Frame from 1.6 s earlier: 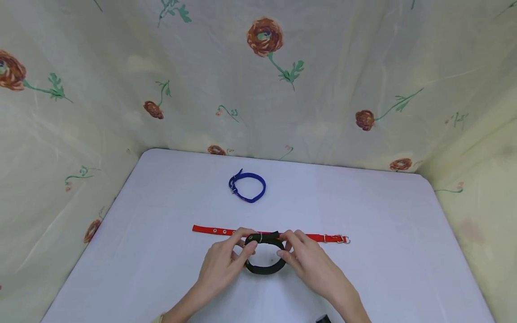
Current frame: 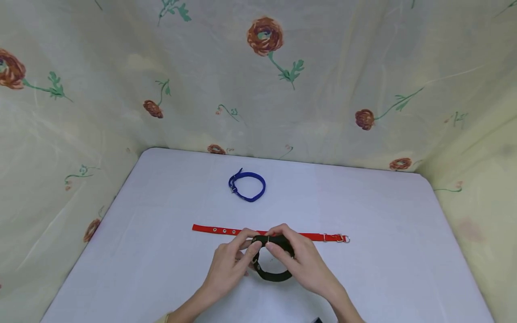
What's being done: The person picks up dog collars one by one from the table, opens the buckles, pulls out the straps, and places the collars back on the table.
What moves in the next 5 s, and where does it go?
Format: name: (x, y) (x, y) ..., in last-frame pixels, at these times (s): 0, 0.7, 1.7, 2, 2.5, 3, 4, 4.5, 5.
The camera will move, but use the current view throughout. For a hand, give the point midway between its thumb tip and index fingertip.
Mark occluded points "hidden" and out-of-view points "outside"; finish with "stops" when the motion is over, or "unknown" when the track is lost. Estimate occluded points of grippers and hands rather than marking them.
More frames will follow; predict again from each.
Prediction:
black dog collar: (273, 258) (275, 255) (276, 256) (277, 256) (275, 252) (267, 252) (262, 259) stops
left hand: (272, 235) (270, 233) (263, 225) (257, 225) (272, 232) (272, 233) (280, 245) (279, 245) (277, 238)

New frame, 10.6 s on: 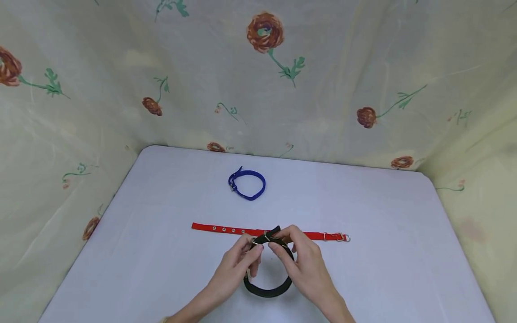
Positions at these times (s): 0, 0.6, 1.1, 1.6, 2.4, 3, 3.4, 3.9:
black dog collar: (267, 266) (267, 265) (270, 267) (270, 267) (271, 269) (268, 270) (267, 298) (263, 300)
left hand: (272, 241) (268, 242) (270, 239) (271, 239) (272, 236) (270, 242) (267, 240) (253, 232)

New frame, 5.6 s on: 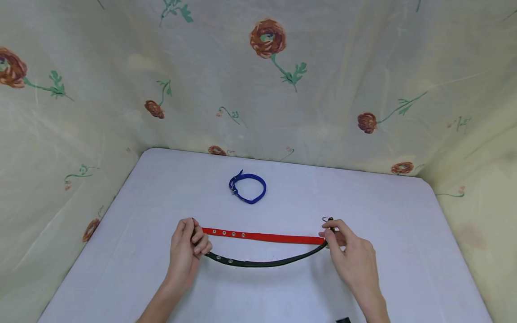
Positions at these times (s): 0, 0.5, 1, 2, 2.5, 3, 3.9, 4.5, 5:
black dog collar: (263, 265) (260, 254) (264, 242) (275, 226) (275, 220) (274, 220) (274, 226) stops
left hand: (209, 217) (201, 213) (197, 209) (211, 212) (217, 208) (219, 209) stops
right hand: (331, 224) (326, 235) (334, 232) (346, 217) (343, 215) (338, 217) (336, 223) stops

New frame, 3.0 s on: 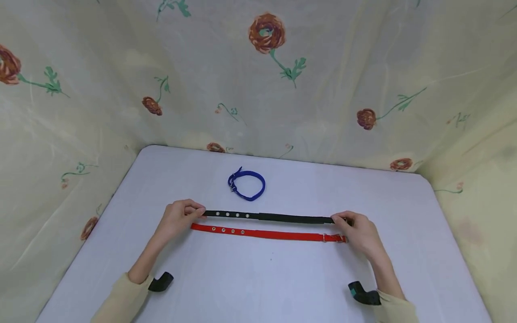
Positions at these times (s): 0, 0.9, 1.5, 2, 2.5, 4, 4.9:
left hand: (218, 207) (219, 213) (218, 214) (217, 211) (218, 203) (241, 180) (243, 181)
right hand: (337, 214) (335, 220) (336, 220) (337, 221) (336, 215) (274, 179) (270, 185)

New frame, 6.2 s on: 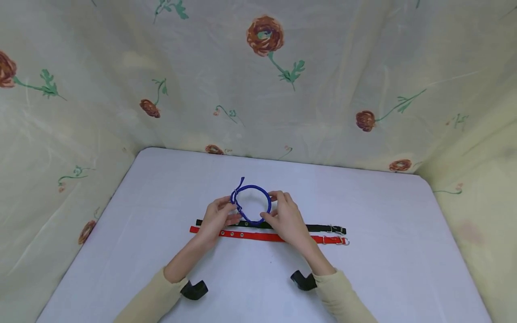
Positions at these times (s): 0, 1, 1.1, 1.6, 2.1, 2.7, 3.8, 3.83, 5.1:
blue dog collar: (251, 204) (251, 226) (251, 228) (253, 235) (255, 249) (264, 270) (268, 269) (268, 269) (269, 263)
left hand: (245, 198) (248, 217) (247, 219) (247, 225) (251, 232) (263, 249) (269, 248) (269, 248) (260, 241)
right hand: (274, 201) (276, 219) (275, 222) (277, 226) (278, 230) (271, 240) (267, 246) (267, 246) (273, 242)

